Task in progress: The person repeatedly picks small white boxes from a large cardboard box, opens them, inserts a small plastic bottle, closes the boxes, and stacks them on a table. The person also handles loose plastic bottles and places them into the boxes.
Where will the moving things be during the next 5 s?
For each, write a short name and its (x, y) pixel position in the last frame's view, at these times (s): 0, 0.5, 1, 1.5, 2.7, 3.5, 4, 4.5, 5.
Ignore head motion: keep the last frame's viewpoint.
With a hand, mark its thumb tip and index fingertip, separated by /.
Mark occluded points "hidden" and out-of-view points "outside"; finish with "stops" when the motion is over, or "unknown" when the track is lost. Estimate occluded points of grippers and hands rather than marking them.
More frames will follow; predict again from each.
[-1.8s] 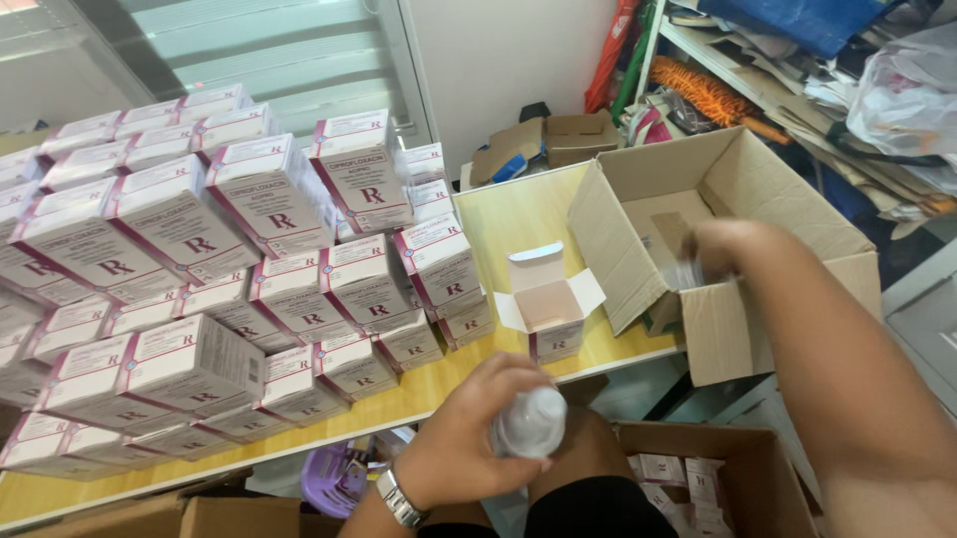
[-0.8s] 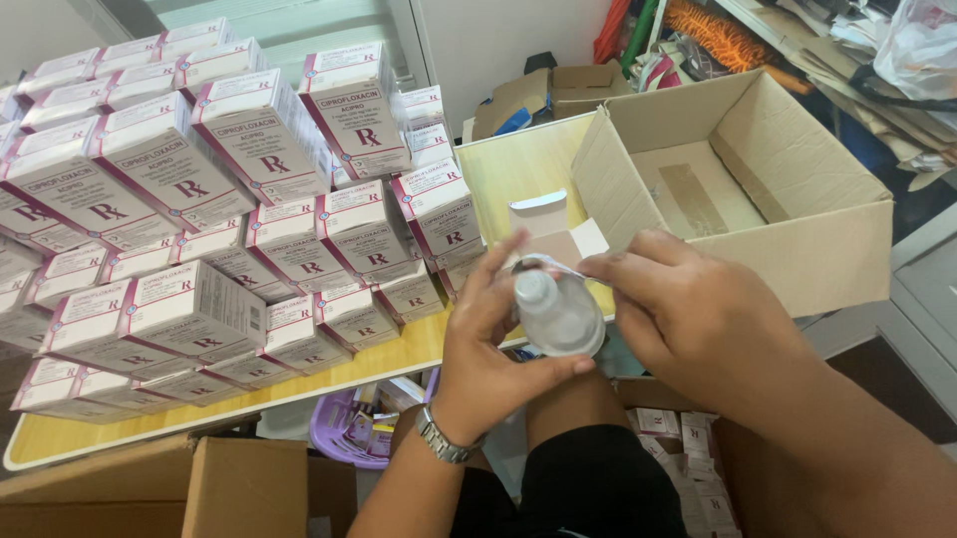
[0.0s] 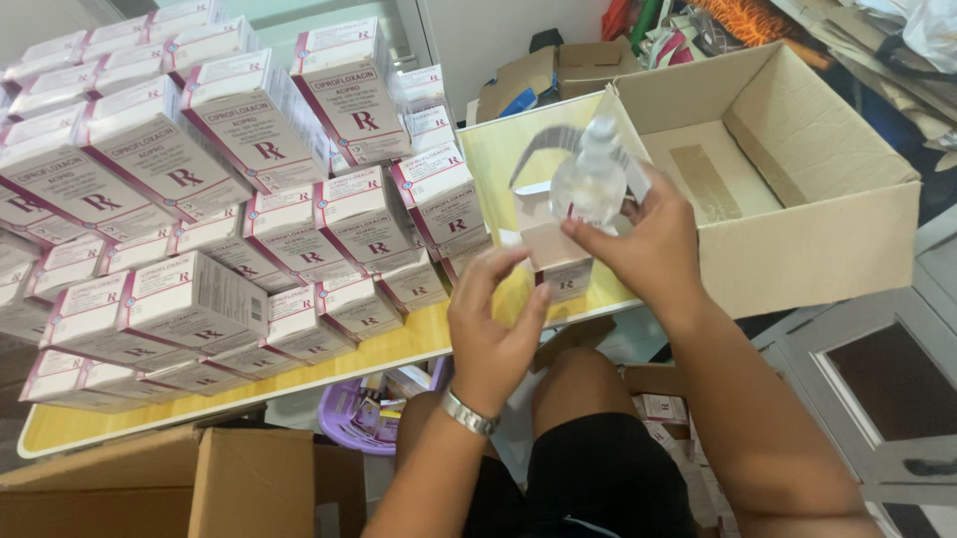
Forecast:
clear plastic bottle: (589, 182) (545, 225) (556, 222) (563, 220) (599, 208) (587, 239) (599, 216) (572, 224) (568, 223)
folded white paper leaflet: (547, 140) (506, 221) (591, 217) (589, 212) (573, 205) (552, 237) (588, 238) hidden hidden
left hand: (546, 287)/(522, 247) (568, 280)/(523, 239) (573, 284)/(502, 232) (566, 266)/(531, 227) (574, 269)/(514, 236) (560, 269)/(528, 218) (605, 290)/(511, 218) (597, 284)/(527, 214) (591, 280)/(519, 213)
right hand: (568, 223)/(596, 157) (552, 265)/(555, 205) (551, 258)/(575, 209) (553, 259)/(590, 201) (562, 234)/(608, 186) (557, 275)/(597, 196) (593, 251)/(616, 191) (578, 260)/(592, 216) (573, 265)/(592, 205)

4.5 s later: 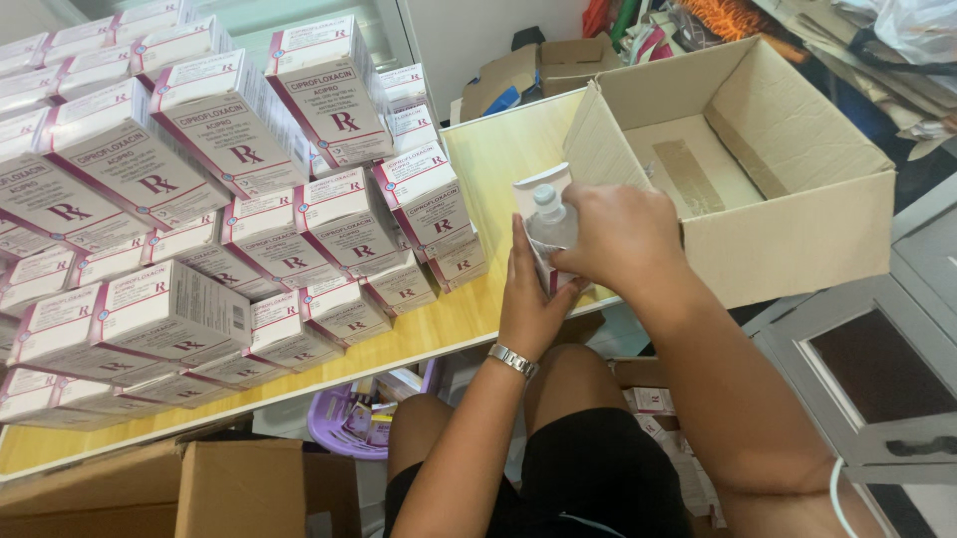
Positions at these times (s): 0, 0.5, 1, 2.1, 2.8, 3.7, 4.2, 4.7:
small white and pink Rx medicine box: (553, 257) (552, 258) (548, 249) (550, 244) (550, 245) (550, 242) (509, 186) (491, 195)
left hand: (580, 282)/(506, 213) (574, 279)/(498, 213) (563, 274)/(506, 221) (559, 275)/(521, 227) (553, 275)/(501, 220) (546, 270)/(526, 230) (543, 273)/(502, 234) (563, 280)/(517, 224)
right hand: (559, 260)/(572, 214) (555, 264)/(571, 202) (563, 269)/(572, 201) (616, 183)/(595, 179) (567, 212)/(579, 155) (540, 264)/(554, 236) (502, 212)/(527, 149) (547, 223)/(555, 150)

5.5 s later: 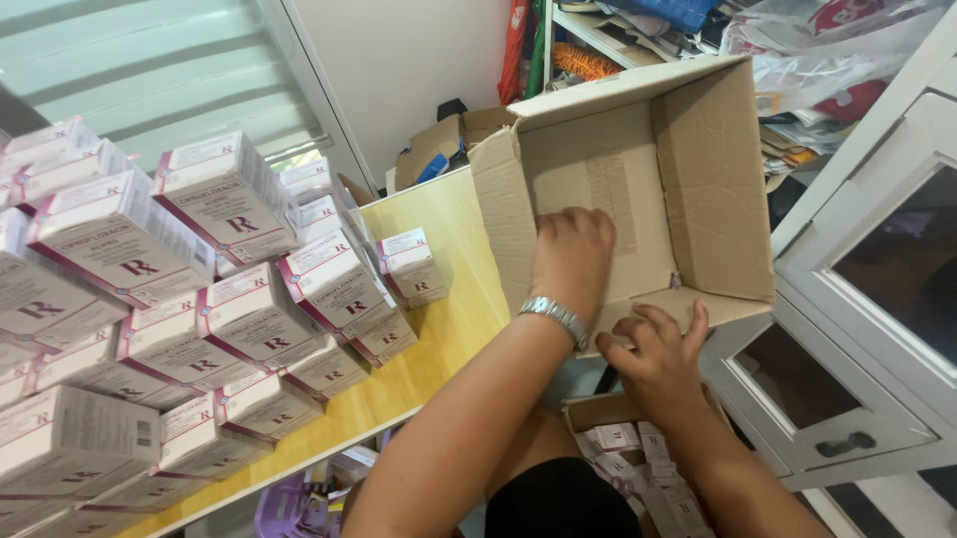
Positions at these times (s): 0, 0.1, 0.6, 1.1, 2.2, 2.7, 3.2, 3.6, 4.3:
large open cardboard box: (636, 194) (639, 195) (625, 199) (600, 217) (443, 317) stops
folded white paper leaflet: hidden hidden (572, 242) (455, 427) (508, 525) (479, 530) (435, 515) outside outside
left hand: (593, 250)/(593, 225) (583, 263)/(577, 253) (545, 248)/(544, 208) (462, 393)/(445, 364) (515, 509)/(513, 479) (488, 511)/(471, 478) (414, 482)/(410, 482) (277, 528)/(265, 522) outside
right hand: (615, 348)/(604, 344) (614, 344)/(603, 341) (610, 347)/(594, 340) (606, 338)/(585, 322) unknown

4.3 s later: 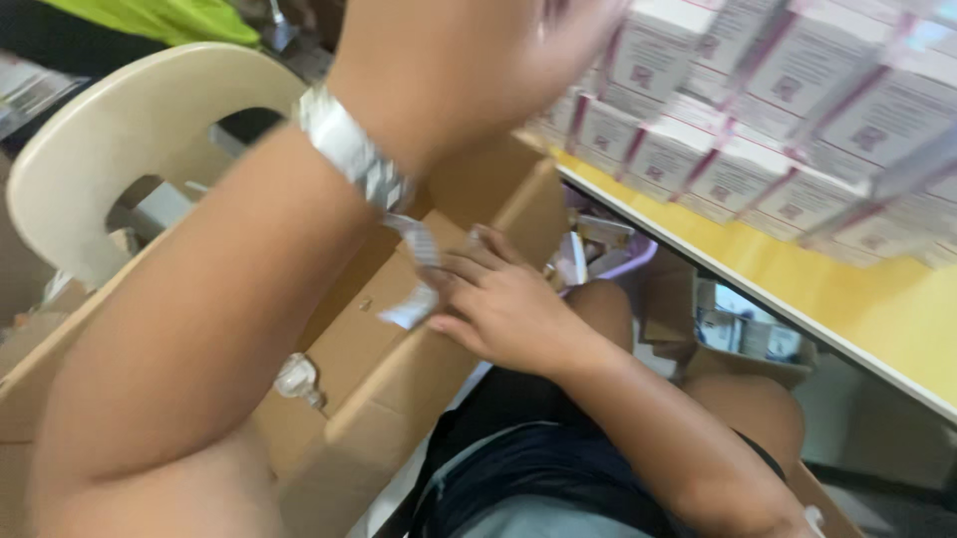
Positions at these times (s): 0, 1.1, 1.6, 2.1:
folded white paper leaflet: (417, 269) (438, 267) (741, 267) (834, 434)
clear plastic bottle: (298, 378) (295, 230) (600, 169) (770, 364)
left hand: (536, 63)/(519, 61) (337, 252)/(324, 200) (685, 222)/(697, 164) (862, 412)/(892, 383)
right hand: (443, 328)/(429, 271) (455, 344)/(437, 285) (710, 302)/(728, 286) (836, 438)/(846, 430)

